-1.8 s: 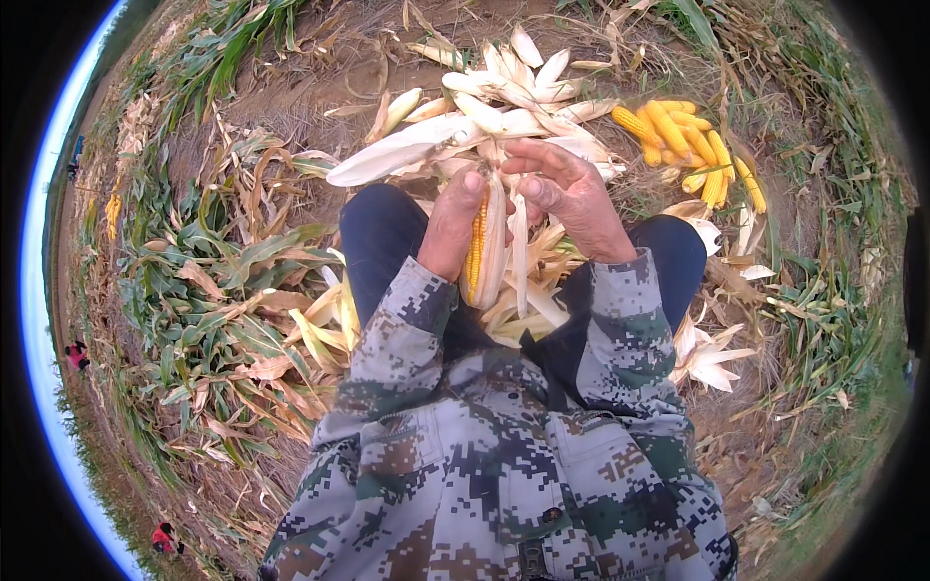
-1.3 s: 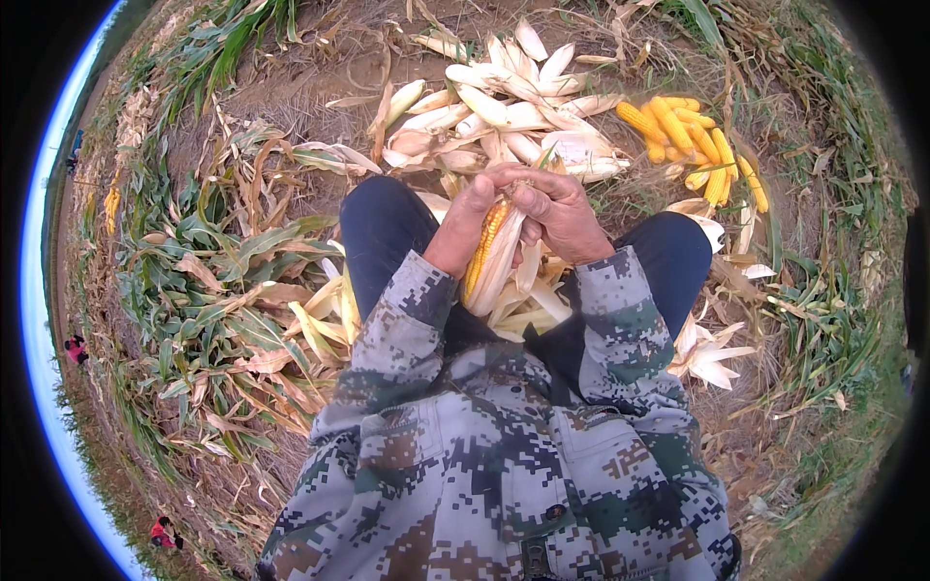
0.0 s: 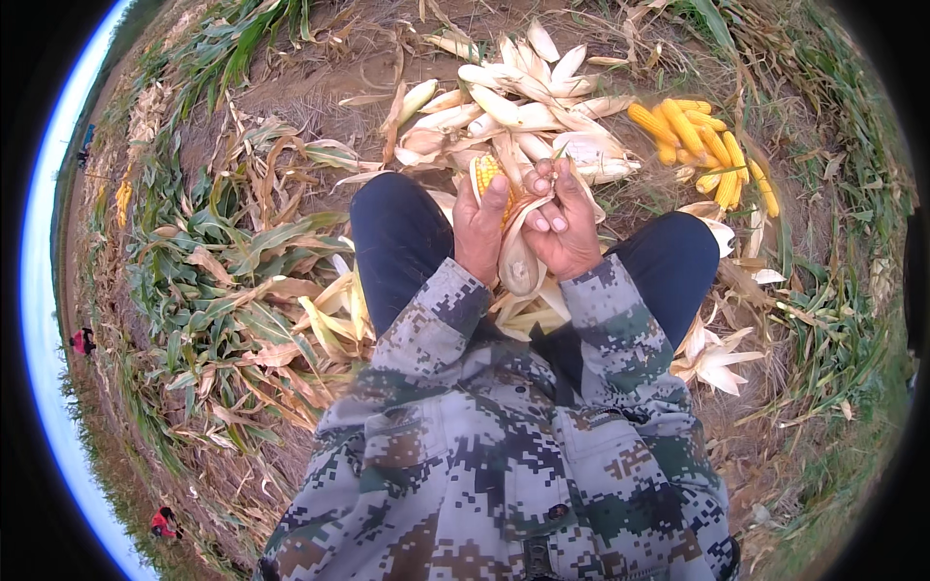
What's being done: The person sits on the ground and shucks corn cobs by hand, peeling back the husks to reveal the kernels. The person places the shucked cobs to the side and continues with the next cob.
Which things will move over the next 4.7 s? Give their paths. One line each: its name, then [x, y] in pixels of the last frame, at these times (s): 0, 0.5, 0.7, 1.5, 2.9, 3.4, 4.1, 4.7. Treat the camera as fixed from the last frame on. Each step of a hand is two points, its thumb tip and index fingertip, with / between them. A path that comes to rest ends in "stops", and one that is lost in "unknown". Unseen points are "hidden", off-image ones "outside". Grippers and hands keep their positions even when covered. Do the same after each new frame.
yellow corn cob: [497, 203] [371, 117] [387, 118] [498, 198] [500, 219] [499, 222] [501, 222] [492, 216]
pale corn husk bunch: hidden [449, 205] [458, 216] [508, 288] [502, 297] [501, 299] [503, 299] [514, 292]
left hand: [495, 172]/[503, 168] [330, 74]/[355, 75] [343, 70]/[373, 73] [471, 152]/[492, 147] [483, 175]/[498, 148] [496, 182]/[484, 132] [489, 173]/[490, 135] [468, 152]/[490, 163]
right hand: [568, 161]/[548, 172] [467, 241]/[471, 254] [479, 250]/[485, 257] [521, 170]/[518, 171] [498, 176]/[497, 159] [522, 167]/[514, 159] [509, 176]/[512, 164] [545, 166]/[535, 171]

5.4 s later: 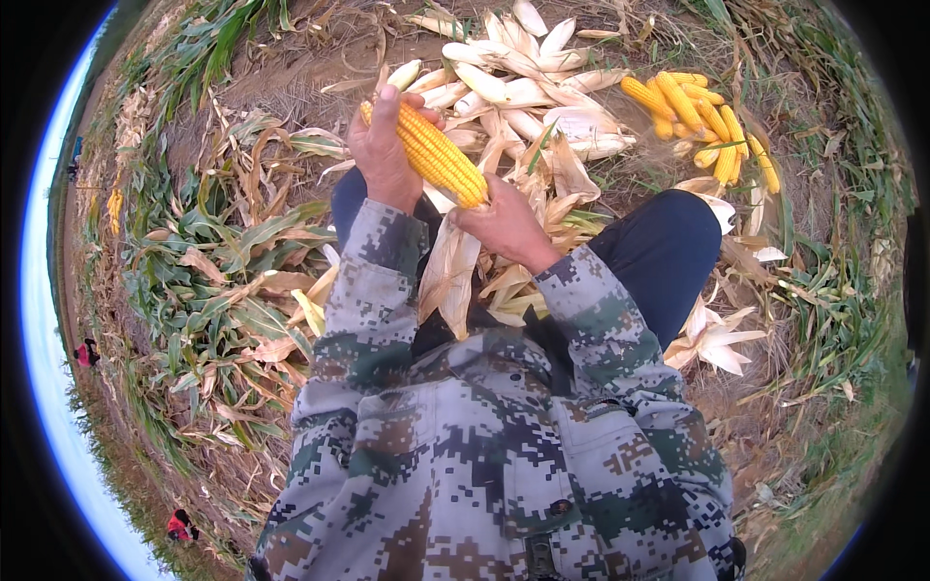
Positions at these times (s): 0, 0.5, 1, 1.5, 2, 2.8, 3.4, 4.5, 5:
yellow corn cob: [432, 154] [435, 162] [422, 146] [454, 151] [495, 113] [605, 105] [640, 208] [710, 143] [710, 143]
large yellow corn cob: [602, 147] [602, 147] [602, 147] [602, 147] [602, 147] [602, 147] [602, 147] [606, 160] [627, 123]
pale corn husk bunch: [455, 261] [466, 277] [450, 328] hidden hidden hidden hidden hidden hidden
left hand: [383, 88]/[406, 98] [475, 83]/[463, 96] [403, 69]/[412, 95] [398, 77]/[449, 82] [440, 73]/[453, 108] [563, 319]/[560, 292] [621, 229]/[620, 221] [617, 204]/[615, 189] [622, 163]/[617, 145]
right hand: [453, 215]/[470, 189] [458, 246]/[458, 232] [450, 314]/[442, 304] [474, 188]/[492, 147] [500, 131]/[481, 133] [622, 109]/[597, 105] [631, 201]/[623, 206] [574, 166]/[571, 157] [616, 141]/[634, 117]

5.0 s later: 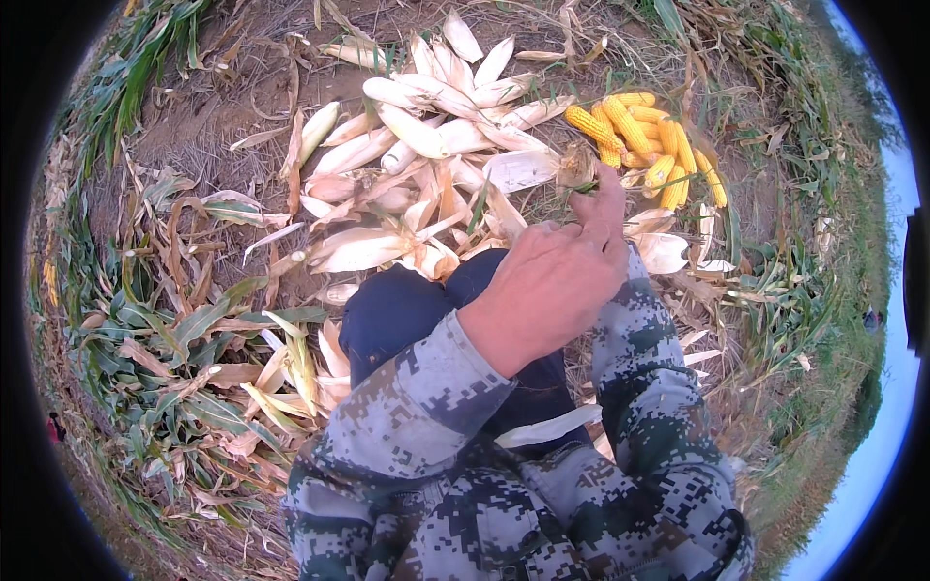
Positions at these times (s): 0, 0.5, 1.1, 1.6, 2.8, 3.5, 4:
large yellow corn cob: [578, 170] [612, 155] [606, 145] [593, 141] [447, 150] [542, 179] [556, 163]
left hand: [602, 276]/[597, 258] [536, 205]/[499, 123] [529, 200]/[492, 139] [521, 200]/[485, 134] [354, 74]/[391, 77] [473, 92]/[521, 92] [488, 86]/[525, 86]
right hand: [567, 192]/[586, 162] [601, 207]/[607, 126] [759, 136]/[690, 61] [725, 103]/[676, 71] [688, 337]/[655, 363] [586, 249]/[617, 198] [569, 211]/[561, 156]

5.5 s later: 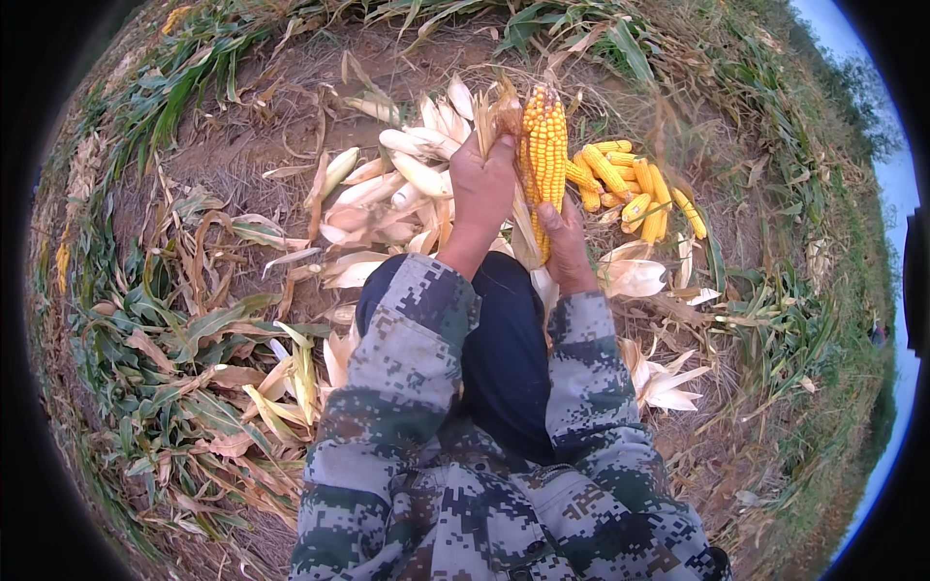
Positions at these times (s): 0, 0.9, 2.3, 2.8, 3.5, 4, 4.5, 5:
large yellow corn cob: [543, 163] [533, 162] [540, 158] [632, 164] [661, 187] [654, 184] [597, 225] [632, 206]
pale corn husk bunch: [504, 160] [497, 174] [510, 195] [567, 237] [557, 262] [537, 260] [540, 231] [534, 200]
left hand: [509, 136]/[515, 128] [494, 124]/[494, 118] [497, 124]/[492, 129] [578, 223]/[582, 198] [575, 227]/[570, 181] [570, 222]/[561, 200] [543, 238]/[543, 213] [536, 210]/[520, 189]
right hand: [553, 197]/[534, 176] [561, 192]/[519, 179] [552, 188]/[535, 173] [660, 168]/[628, 152] [633, 178]/[641, 160] [639, 173]/[628, 160] [607, 207]/[592, 208] [640, 190]/[630, 191]

